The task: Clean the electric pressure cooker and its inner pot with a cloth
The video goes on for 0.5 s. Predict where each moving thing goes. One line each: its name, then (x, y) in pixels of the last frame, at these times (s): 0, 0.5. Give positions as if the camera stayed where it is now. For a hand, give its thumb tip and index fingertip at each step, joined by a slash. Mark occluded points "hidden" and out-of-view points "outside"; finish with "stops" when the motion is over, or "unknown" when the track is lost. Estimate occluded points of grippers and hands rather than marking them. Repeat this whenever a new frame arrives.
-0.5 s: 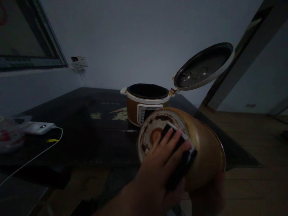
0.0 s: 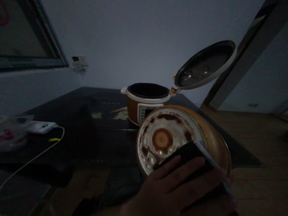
black cloth with white edge: (196, 179) (182, 171)
left hand: outside/(231, 203) (193, 210)/(198, 178)

